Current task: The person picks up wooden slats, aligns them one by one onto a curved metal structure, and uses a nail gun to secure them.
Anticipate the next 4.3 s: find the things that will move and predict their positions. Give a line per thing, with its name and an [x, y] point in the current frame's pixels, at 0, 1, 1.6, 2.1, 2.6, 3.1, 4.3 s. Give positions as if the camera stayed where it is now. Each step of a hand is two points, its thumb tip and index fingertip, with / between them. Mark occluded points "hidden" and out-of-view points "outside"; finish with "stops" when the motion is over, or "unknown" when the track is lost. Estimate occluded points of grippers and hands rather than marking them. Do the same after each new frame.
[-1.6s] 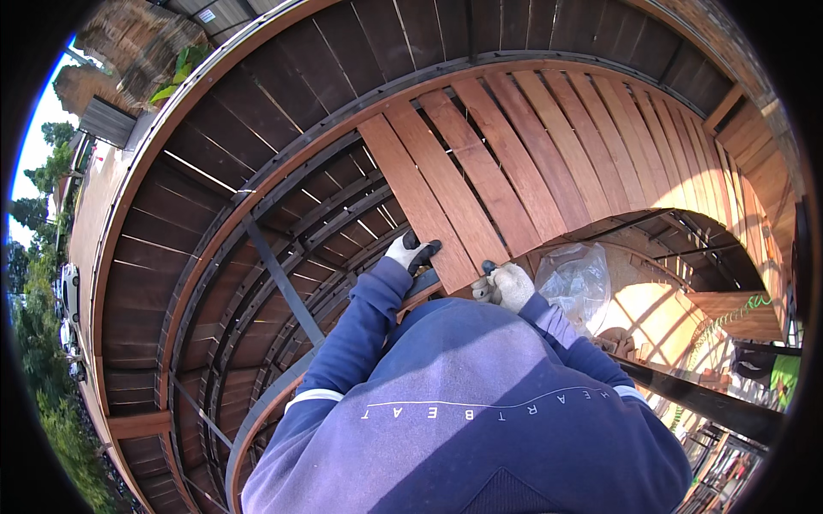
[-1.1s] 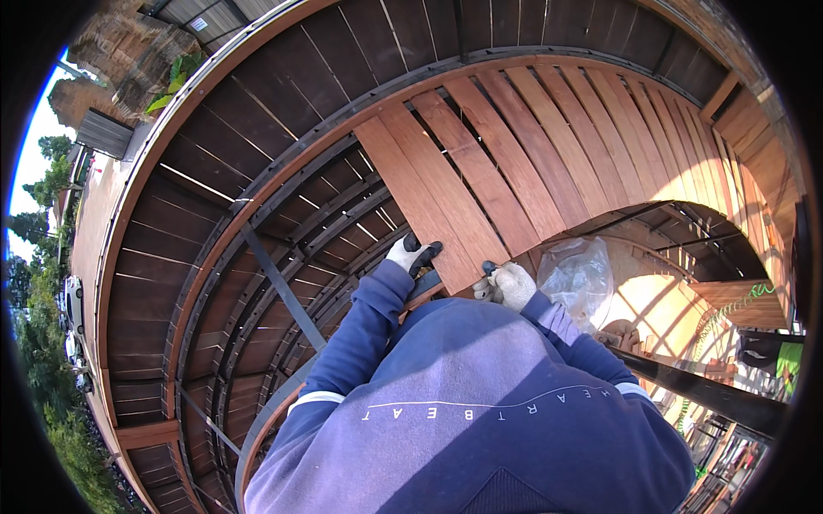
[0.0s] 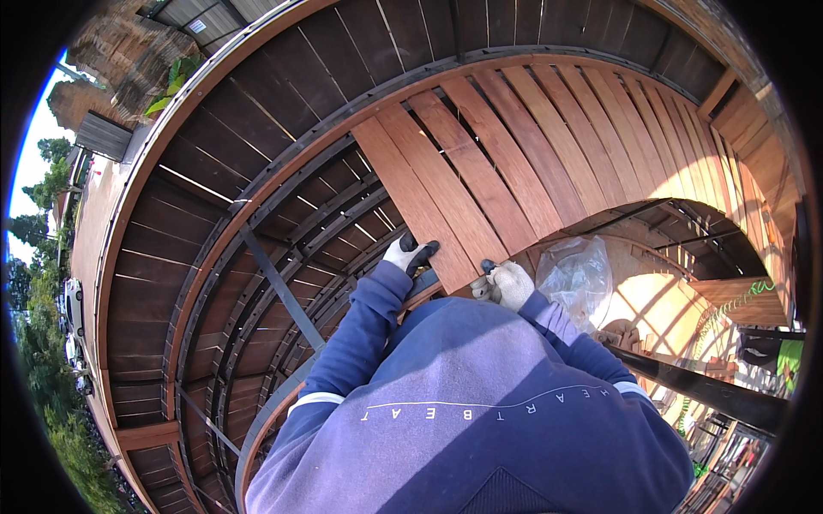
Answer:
right hand: [489, 270]/[483, 274] [491, 276]/[486, 276] [481, 271]/[479, 284] [488, 268]/[480, 279] [487, 268]/[482, 277] [487, 268]/[481, 276] [480, 289]/[467, 289]

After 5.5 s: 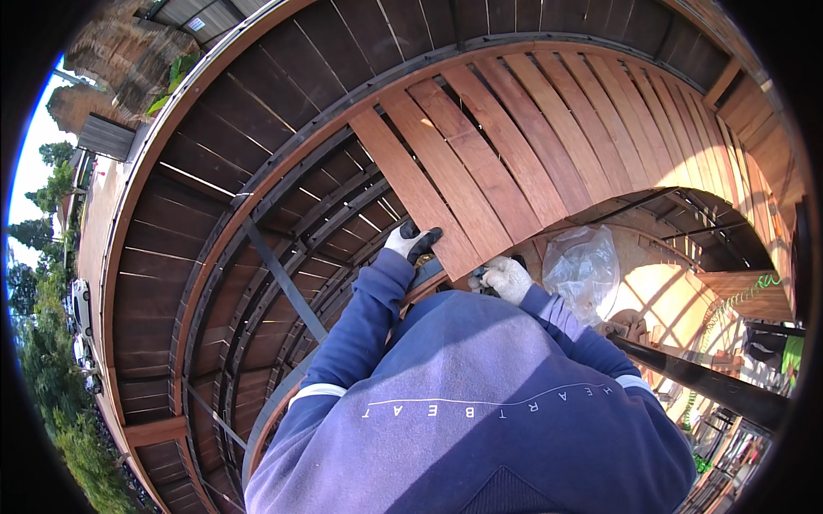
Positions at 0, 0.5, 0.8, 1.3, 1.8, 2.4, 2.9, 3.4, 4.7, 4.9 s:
left hand: [439, 232]/[436, 221] [421, 220]/[414, 222] [475, 199]/[458, 154] [488, 209]/[487, 166] [568, 181]/[569, 144] [686, 180]/[692, 156] [737, 251]/[743, 246] [762, 284]/[763, 285] [757, 256]/[754, 254] [762, 253]/[761, 252]
right hand: [485, 275]/[472, 273] [489, 275]/[477, 270] [529, 291]/[525, 290] [548, 356]/[548, 356] [595, 319]/[591, 320] [594, 384]/[588, 385] [638, 345]/[630, 346] [665, 350]/[656, 349] [769, 255]/[769, 249] [761, 278]/[760, 275]

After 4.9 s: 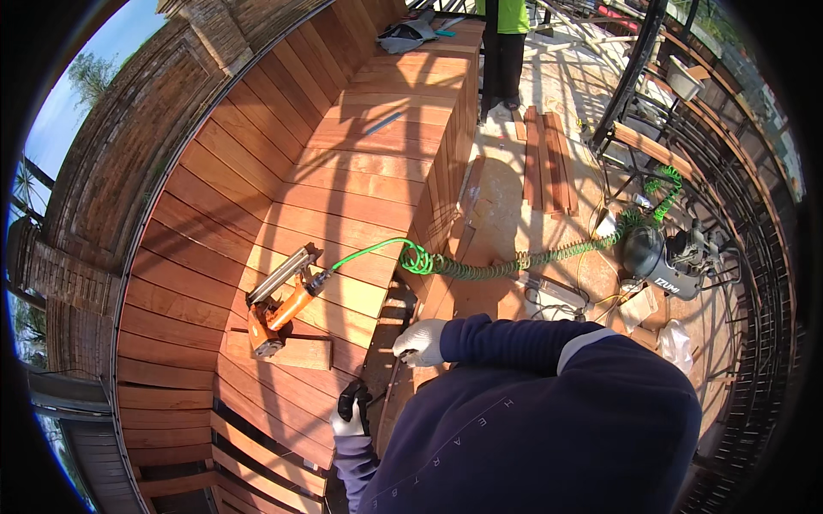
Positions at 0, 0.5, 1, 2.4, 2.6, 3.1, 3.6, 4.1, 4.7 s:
orange pneumatic nail gun: [283, 308] [283, 308] [283, 308] [269, 296] [270, 277] [277, 275] [277, 270] stops
left hand: [358, 396]/[358, 385] [449, 305]/[448, 289] [443, 343]/[426, 336] [457, 394]/[455, 395] [489, 380]/[497, 379] [497, 388]/[501, 385] [498, 390]/[505, 390] [513, 510]/outside unknown
right hand: [408, 360]/[402, 356] [572, 321]/[577, 325] [487, 287]/[489, 291] [294, 282]/[267, 282] [295, 263]/[271, 262] [298, 268]/[278, 262] [300, 263]/[281, 256] [293, 254]/[283, 245] [295, 259]/[278, 244]

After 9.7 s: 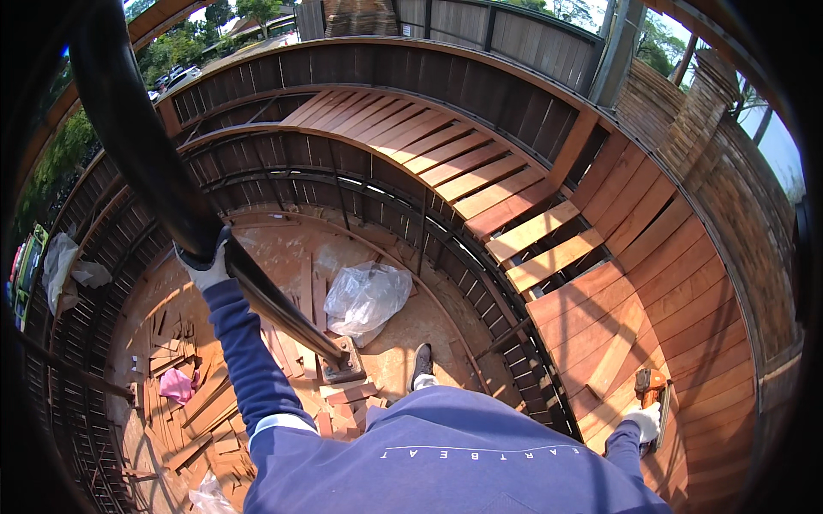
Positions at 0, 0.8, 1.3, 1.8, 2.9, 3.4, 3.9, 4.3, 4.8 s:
left hand: [225, 231]/[179, 233] [219, 232]/[177, 234] [220, 242]/[182, 243] [221, 239]/[185, 240] [218, 240]/[184, 239] [215, 241]/[183, 239] [218, 240]/[183, 240] [220, 240]/[185, 240] [225, 253]/[195, 254]

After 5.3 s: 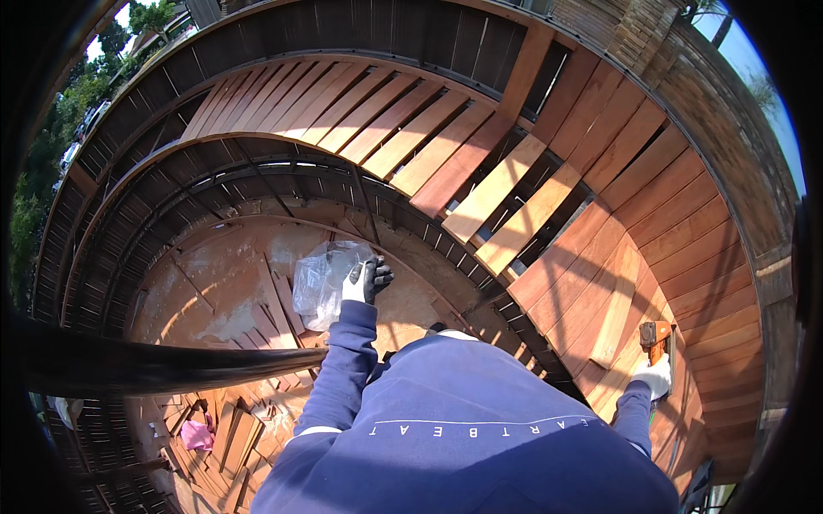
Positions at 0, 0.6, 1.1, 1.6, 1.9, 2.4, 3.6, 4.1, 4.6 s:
left hand: [369, 258]/[378, 259] [392, 202]/[401, 216] [408, 207]/[414, 215] [415, 209]/[420, 214] [415, 206]/[419, 214] [416, 212]/[421, 217] [414, 205]/[417, 217] [413, 213]/[418, 224] [417, 227]/[418, 230]
right hand: [653, 361]/[664, 354] [650, 348]/[664, 337] [594, 298]/[609, 288] stops

